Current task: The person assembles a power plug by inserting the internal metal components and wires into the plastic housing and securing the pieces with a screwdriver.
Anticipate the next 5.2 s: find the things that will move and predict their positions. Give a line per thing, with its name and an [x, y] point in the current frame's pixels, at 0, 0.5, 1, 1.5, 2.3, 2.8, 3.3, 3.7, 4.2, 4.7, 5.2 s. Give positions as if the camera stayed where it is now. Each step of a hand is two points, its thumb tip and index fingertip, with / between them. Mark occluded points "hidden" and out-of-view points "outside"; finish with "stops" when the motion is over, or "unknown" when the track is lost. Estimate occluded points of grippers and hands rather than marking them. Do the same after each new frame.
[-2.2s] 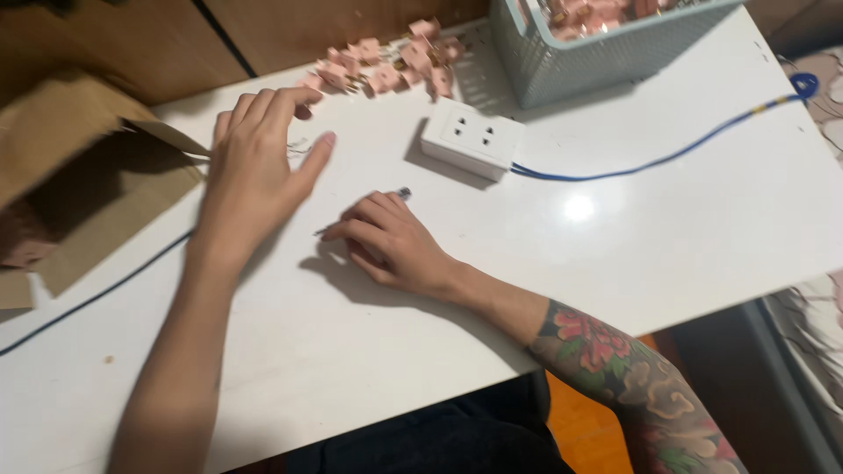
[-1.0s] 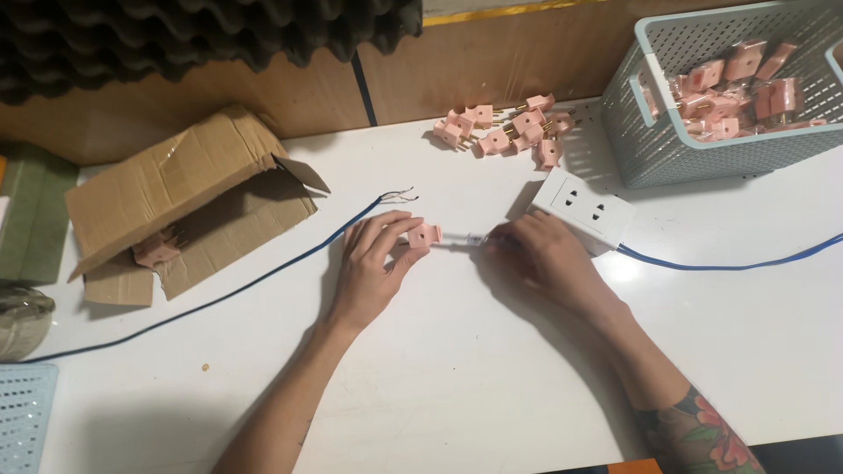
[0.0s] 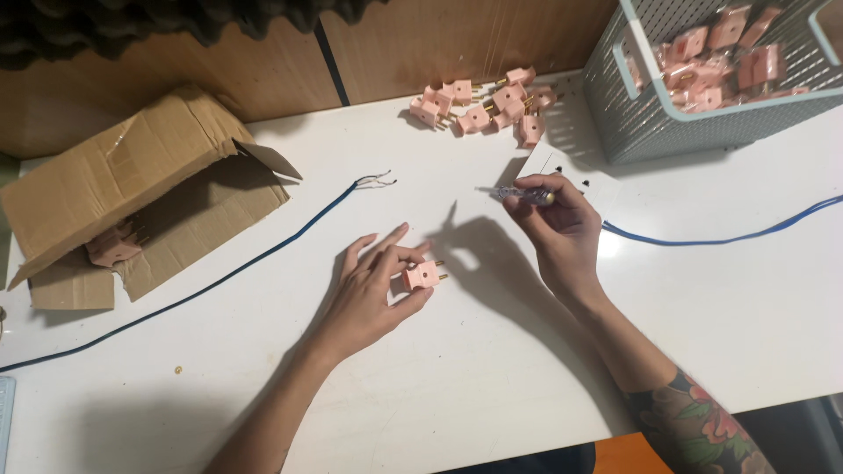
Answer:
clear-handled screwdriver: [516, 194] [471, 254] [462, 268] [456, 275] [437, 279] [426, 278] [433, 273] [433, 273] [437, 271] [433, 278] [429, 280]
left hand: [429, 293]/[421, 249] [431, 292]/[414, 276] [434, 295]/[414, 277] [438, 295]/[416, 276] [435, 296]/[418, 275] [438, 298]/[416, 278] [436, 295]/[419, 275] [436, 295]/[418, 275] [436, 295]/[419, 274] [436, 291]/[418, 272] [434, 285]/[418, 266]
right hand: [507, 202]/[518, 186] [473, 262]/[474, 226] [468, 274]/[461, 235] [461, 280]/[448, 245] [453, 290]/[441, 272] [435, 269]/[428, 264] [449, 274]/[432, 248] [438, 284]/[436, 247] [449, 278]/[440, 249] [441, 287]/[436, 258] [439, 293]/[432, 265]

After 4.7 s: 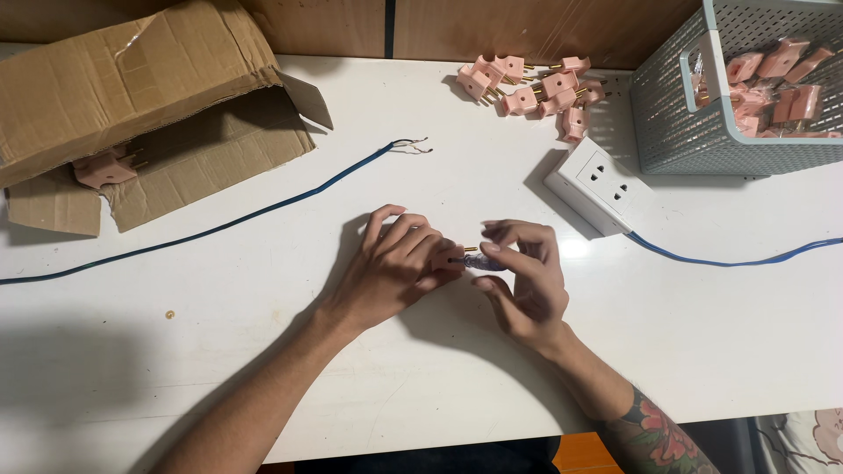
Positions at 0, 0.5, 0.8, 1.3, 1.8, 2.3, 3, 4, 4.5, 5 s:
clear-handled screwdriver: [478, 262] [475, 264] [475, 261] [479, 256] [481, 259] [513, 196] [499, 199] [475, 237] [467, 239] [471, 222]
pink plug body with brass pins: [448, 259] [446, 256] [446, 255] [447, 250] [447, 247] [436, 229] [427, 221] [387, 182] stops
small dark screw: hidden hidden hidden hidden hidden hidden hidden [429, 243] [429, 239] [429, 214]
left hand: [459, 275]/[446, 252] [459, 268]/[448, 246] [458, 268]/[450, 243] [457, 265]/[450, 239] [457, 261]/[450, 237] [425, 233]/[435, 232] [427, 240]/[429, 215] [388, 197]/[373, 169] stops
right hand: [483, 273]/[487, 243] [480, 279]/[486, 250] [484, 272]/[488, 246] [490, 267]/[492, 244] [484, 270]/[493, 240] [526, 203]/[539, 186] [519, 204]/[515, 191] [494, 231]/[491, 225] [477, 240]/[476, 232] [484, 223]/[482, 218]

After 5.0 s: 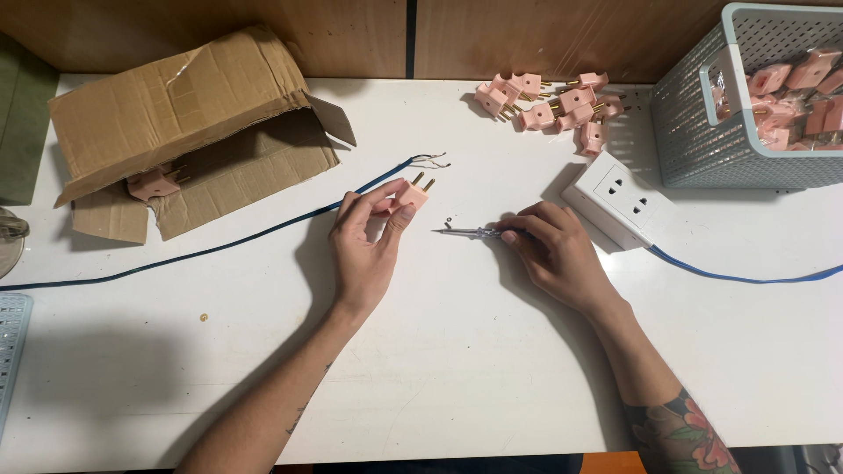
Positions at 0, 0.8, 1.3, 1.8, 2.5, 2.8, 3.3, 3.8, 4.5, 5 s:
clear-handled screwdriver: [487, 233] [535, 217] [531, 238] [505, 264] [499, 280] [503, 288] [536, 253] [533, 256] [528, 256] [550, 212]
pink plug body with brass pins: [412, 196] [451, 252] [454, 253] [454, 257] [464, 264] [465, 267] [465, 262] [467, 266] [443, 231] [467, 256]
pink plug cover: hidden hidden hidden hidden hidden hidden hidden hidden [472, 270] [519, 192]
left hand: [409, 209]/[398, 184] [461, 268]/[454, 233] [457, 267]/[461, 241] [463, 270]/[463, 246] [467, 279]/[468, 260] [469, 277]/[471, 257] [468, 275]/[472, 250] [468, 280]/[473, 252] [454, 245]/[442, 223] [453, 262]/[461, 267]
right hand: [500, 234]/[499, 229] [549, 220]/[551, 208] [548, 232]/[544, 229] [507, 269]/[506, 262] [488, 294]/[487, 272] [487, 304]/[487, 277] [551, 251]/[545, 244] [544, 253]/[533, 249] [533, 255]/[525, 250] [548, 215]/[547, 204]

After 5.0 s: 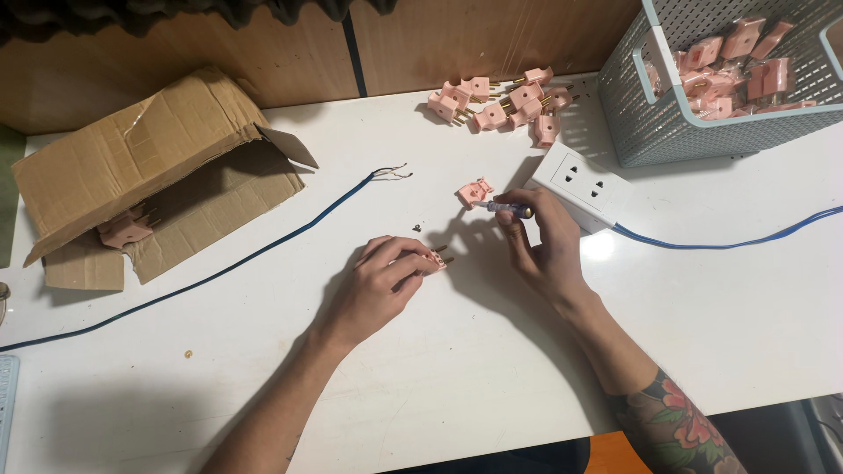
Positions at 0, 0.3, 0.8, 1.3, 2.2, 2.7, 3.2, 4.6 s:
clear-handled screwdriver: [504, 208] [502, 213] [484, 252] [473, 261] [463, 259] [465, 263] [492, 242] [471, 247]
small pink cord clamp: hidden hidden hidden hidden hidden hidden [421, 244] [401, 226]
left hand: [420, 268]/[427, 272] [441, 286]/[437, 275] [445, 278]/[444, 250] [445, 280]/[442, 250] [440, 280]/[433, 250] [439, 282]/[432, 252] [431, 262]/[412, 238] [452, 282]/[437, 256]
right hand: [503, 211]/[501, 201] [506, 214]/[504, 203] [491, 254]/[485, 236] [464, 271]/[472, 236] [473, 262]/[467, 234] [471, 267]/[467, 242] [498, 246]/[513, 219] [474, 251]/[482, 221]

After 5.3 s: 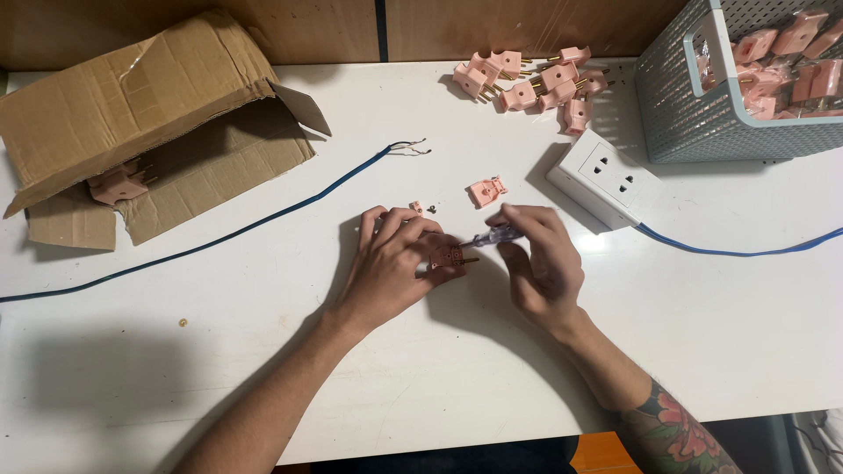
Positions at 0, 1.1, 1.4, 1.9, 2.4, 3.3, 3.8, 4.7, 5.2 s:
clear-handled screwdriver: [491, 237] [495, 242] [489, 245] [488, 252] [487, 252] [486, 253] [486, 252] [512, 166] [514, 170]
blue cable with stripped ends: [229, 234] [229, 234] [229, 234] [229, 234] [229, 234] [229, 234] [229, 234] [226, 248] [233, 277]
left hand: [460, 267]/[449, 246] [459, 273]/[451, 243] [457, 272]/[451, 243] [462, 273]/[453, 242] [463, 273]/[455, 241] [459, 273]/[449, 244] [458, 270]/[451, 200] [414, 151]/[392, 161] [423, 223]/[425, 236]
right hand: [499, 243]/[505, 208] [496, 248]/[511, 207] [488, 251]/[496, 215] [494, 255]/[495, 222] [494, 257]/[491, 219] [499, 256]/[503, 222] [499, 258]/[500, 229] [536, 195]/[533, 182] [474, 239]/[478, 221]

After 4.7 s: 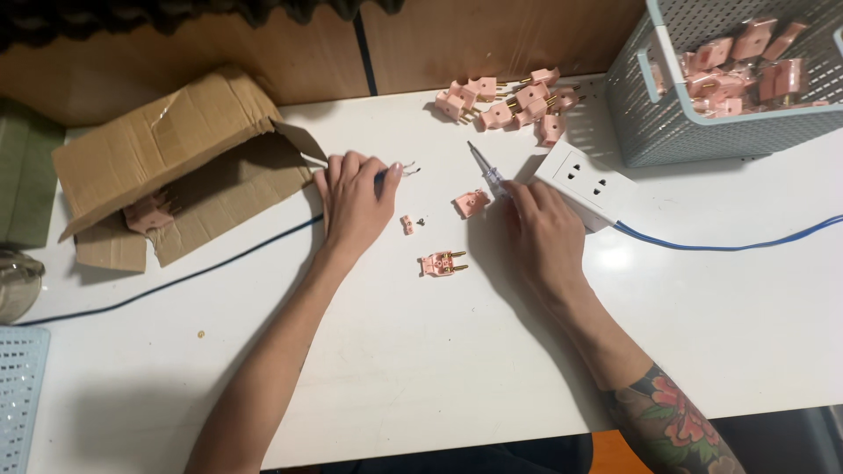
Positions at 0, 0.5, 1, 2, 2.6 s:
blue cable with stripped ends: [233, 258] [233, 281] stops
left hand: [400, 169]/[383, 180] [405, 230]/[409, 243] [413, 243]/[418, 250] stops
right hand: [515, 202]/[510, 190] [455, 243]/[456, 226] [450, 255]/[448, 242] [454, 255]/[448, 251] [442, 258]/[443, 236]

